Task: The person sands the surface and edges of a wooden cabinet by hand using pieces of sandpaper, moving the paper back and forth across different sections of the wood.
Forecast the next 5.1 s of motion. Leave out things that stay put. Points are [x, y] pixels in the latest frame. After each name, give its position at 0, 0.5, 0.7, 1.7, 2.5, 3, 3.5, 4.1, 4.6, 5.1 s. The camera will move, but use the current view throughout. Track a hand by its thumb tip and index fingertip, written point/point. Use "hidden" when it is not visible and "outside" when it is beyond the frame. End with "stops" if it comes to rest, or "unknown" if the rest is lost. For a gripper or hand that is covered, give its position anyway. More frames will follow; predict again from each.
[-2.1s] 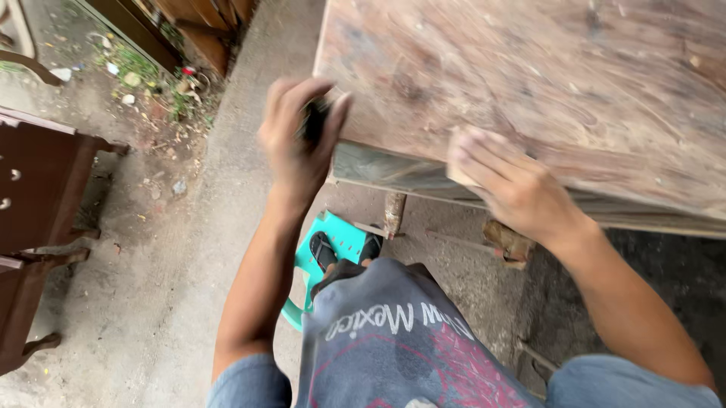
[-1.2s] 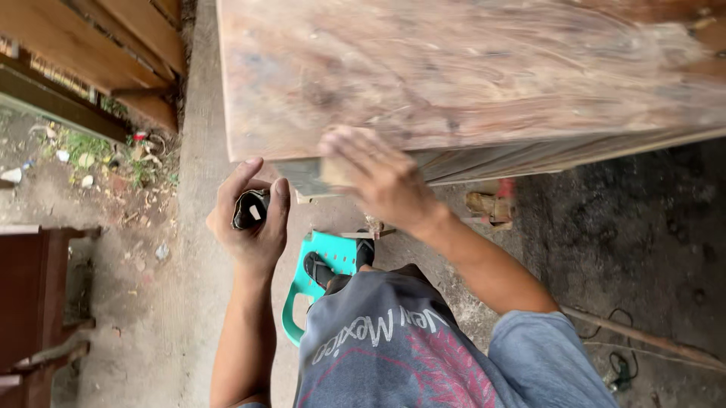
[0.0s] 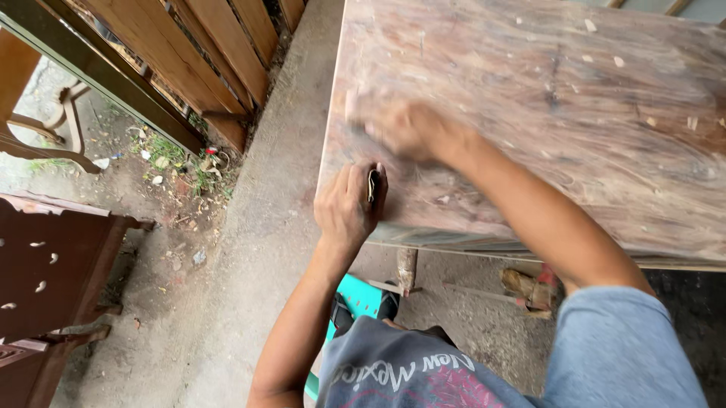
small pale dusty sandpaper piece: [355, 108] [375, 5] [384, 40] [476, 216] [589, 289] [604, 271] [596, 260] [673, 273] [613, 266] [660, 270]
dark folded sandpaper piece: [374, 187] [375, 190] [373, 186] [389, 174] [475, 221] [634, 172] [625, 186] stops
left hand: [380, 165]/[372, 166] [382, 168]/[374, 168] [382, 167]/[375, 168] [403, 161]/[394, 160] [498, 227]/[494, 205] [599, 208]/[667, 154] [594, 215]/[646, 172] [594, 212]/[633, 176] [592, 207]/[624, 177] [607, 210]/[621, 183]
right hand: [373, 135]/[352, 119] [371, 18]/outside [382, 62]/[376, 40] [463, 236]/[479, 206] [575, 313]/[594, 292] [596, 281]/[608, 268] [627, 270]/[623, 256] [664, 273]/[650, 262] [612, 270]/[642, 265] [623, 260]/[638, 258]

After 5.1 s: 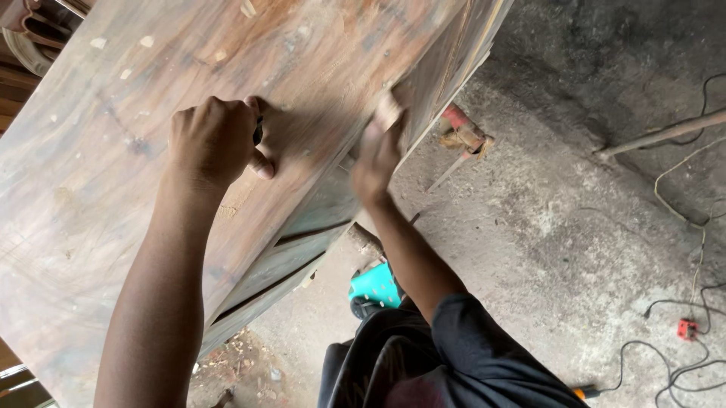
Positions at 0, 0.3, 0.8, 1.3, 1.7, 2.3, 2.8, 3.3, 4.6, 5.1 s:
small pale dusty sandpaper piece: [388, 109] [375, 131] [397, 104] [379, 102] [393, 80] [363, 96] [286, 203] [206, 293] [226, 173] [232, 135]
dark folded sandpaper piece: [258, 130] [261, 125] [279, 117] [311, 127] [308, 127] [296, 109] outside [7, 331] [18, 316] [1, 334]
left hand: [273, 160]/[256, 131] [273, 149]/[254, 132] [301, 158]/[277, 124] [320, 167]/[303, 134] [321, 160]/[307, 120] [304, 145]/[289, 110] [17, 350]/outside [14, 319]/outside [27, 304]/[23, 304] [14, 317]/[3, 317]
right hand: [362, 139]/[367, 122] [379, 125]/[383, 108] [386, 129]/[394, 103] [407, 66]/[408, 44] [415, 60]/[415, 47] [333, 144]/[361, 105] [282, 218]/[273, 211] [220, 306]/[200, 297] [230, 208]/[229, 190] [227, 151]/[233, 135]

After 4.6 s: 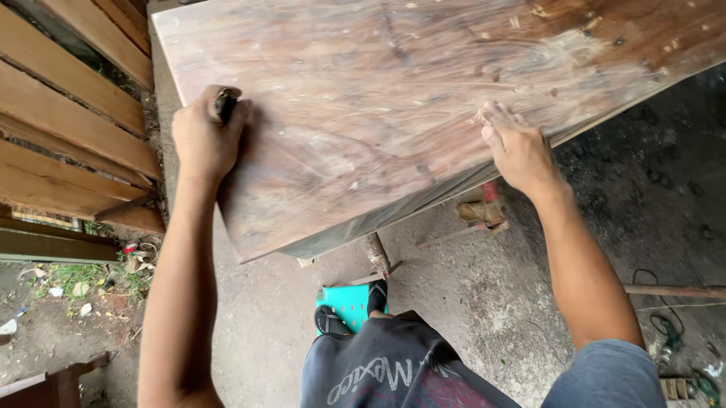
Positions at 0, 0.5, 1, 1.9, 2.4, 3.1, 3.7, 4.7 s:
small pale dusty sandpaper piece: [490, 116] [504, 95] [445, 91] [475, 52] [475, 56] [515, 35] [539, 31] [485, 52]
dark folded sandpaper piece: [226, 105] [222, 108] [375, 208] [448, 191] [447, 198] [447, 190] [453, 194] [447, 195]
left hand: [246, 101]/[233, 99] [245, 103]/[231, 97] [385, 204]/[379, 178] [447, 181]/[445, 158] [446, 186]/[447, 161] [440, 192]/[444, 163] stops
right hand: [469, 141]/[464, 129] [497, 102]/[493, 95] [463, 100]/[457, 95] [485, 56]/[484, 63] [479, 54]/[471, 58] [506, 52]/[502, 47] [533, 48]/[530, 44] [493, 59]/[491, 45]

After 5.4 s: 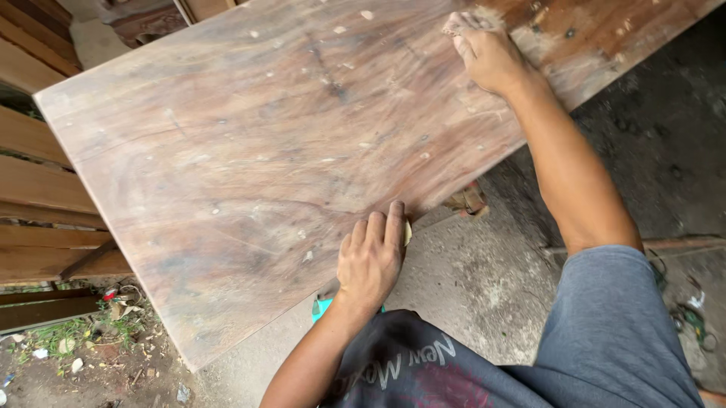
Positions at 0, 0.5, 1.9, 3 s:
small pale dusty sandpaper piece: [456, 26] [403, 120] [426, 124] [288, 264]
dark folded sandpaper piece: [406, 232] [403, 224] [108, 270] [129, 261]
left hand: [397, 226]/[394, 198] [399, 222]/[391, 196] [134, 251]/[137, 252] [138, 245]/[151, 238]
right hand: [447, 56]/[444, 51] [414, 123]/[431, 135] [433, 139]/[443, 150] [274, 284]/[256, 273]

